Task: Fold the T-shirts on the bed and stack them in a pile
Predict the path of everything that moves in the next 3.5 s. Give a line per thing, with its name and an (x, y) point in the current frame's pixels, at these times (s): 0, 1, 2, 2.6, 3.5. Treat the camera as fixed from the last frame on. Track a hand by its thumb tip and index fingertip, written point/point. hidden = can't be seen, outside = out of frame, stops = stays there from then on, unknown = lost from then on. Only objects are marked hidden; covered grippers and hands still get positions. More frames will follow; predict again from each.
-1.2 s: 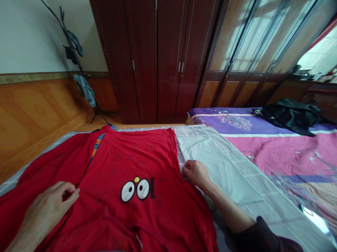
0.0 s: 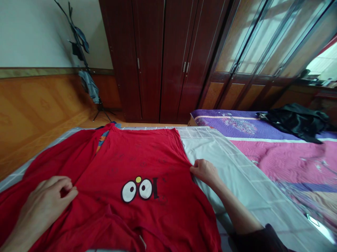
red T-shirt with cartoon eyes: (140, 182) (137, 182) (133, 186) (135, 188) (137, 187)
left hand: (73, 187)/(67, 192) (74, 187)/(71, 193) outside outside/(80, 244) outside
right hand: (193, 167)/(194, 170) (183, 150)/(177, 143) unknown

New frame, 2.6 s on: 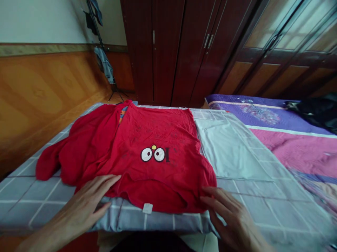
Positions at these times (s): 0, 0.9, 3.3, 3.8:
left hand: (106, 198)/(118, 178) (118, 192)/(126, 186) (90, 176)/(89, 169) (72, 172)/(72, 167)
right hand: (215, 203)/(204, 195) (206, 166)/(206, 168) unknown

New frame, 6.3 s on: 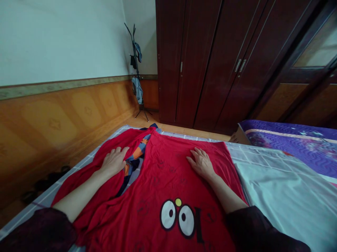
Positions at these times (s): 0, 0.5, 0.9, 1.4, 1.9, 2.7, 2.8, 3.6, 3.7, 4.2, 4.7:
plain red garment: (97, 178) (97, 166) (94, 166) (90, 174) (91, 169) (92, 165) stops
orange and blue striped garment: (137, 154) (140, 142) (135, 141) (130, 147) stops
left hand: (122, 159)/(127, 148) (135, 154)/(145, 144) (128, 157)/(140, 148) (112, 201)/(124, 187) unknown
right hand: (188, 157)/(191, 151) (189, 157)/(191, 151) (190, 157)/(191, 151) (190, 157)/(191, 152) (190, 157)/(191, 150) (191, 155)/(192, 151) (192, 155)/(195, 152) (204, 146)/(210, 141) (199, 150)/(204, 143) (192, 221)/(191, 193) (201, 229)/(200, 203)

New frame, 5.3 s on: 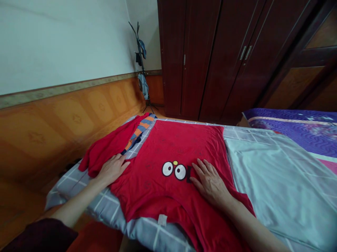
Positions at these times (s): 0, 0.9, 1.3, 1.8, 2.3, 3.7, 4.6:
left hand: (128, 162)/(128, 159) (123, 162)/(124, 162) (122, 163)/(125, 164) (132, 161)/(133, 157) (124, 162)/(126, 155) (144, 158)/(146, 154) (144, 155)/(142, 156)
right hand: (192, 177)/(192, 165) (126, 217)/(127, 216) (129, 220)/(127, 216) (126, 226)/(126, 216) (125, 227)/(124, 214) (142, 203)/(141, 199) (158, 178)/(155, 178)

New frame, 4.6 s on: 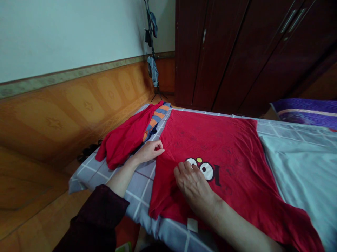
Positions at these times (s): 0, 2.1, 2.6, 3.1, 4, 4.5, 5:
red T-shirt with cartoon eyes: (204, 164) (205, 164) (204, 162) (204, 162) (200, 160) (196, 157) (194, 157)
left hand: (164, 150)/(161, 151) (168, 155)/(166, 156) (177, 170)/(179, 151) (178, 180)/(188, 164) (289, 200)/(282, 201) (255, 193)/(257, 194) (247, 192)/(248, 195)

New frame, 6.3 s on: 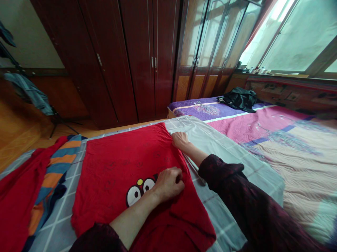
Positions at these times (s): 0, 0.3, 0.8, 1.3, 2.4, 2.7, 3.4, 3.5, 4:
left hand: (178, 181)/(181, 183) (177, 178)/(178, 178) (183, 178)/(182, 173) (175, 168)/(176, 171) (184, 178)/(180, 169) (179, 174)/(180, 175) (180, 175)/(187, 172) (189, 185)/(192, 179) (194, 193)/(192, 169)
right hand: (171, 143)/(173, 139) (173, 144)/(175, 139) (194, 186)/(191, 180) (210, 231)/(198, 218) (206, 239)/(198, 246) (204, 241)/(198, 247) (204, 229)/(201, 234) (203, 202)/(199, 204) (174, 135)/(174, 136)

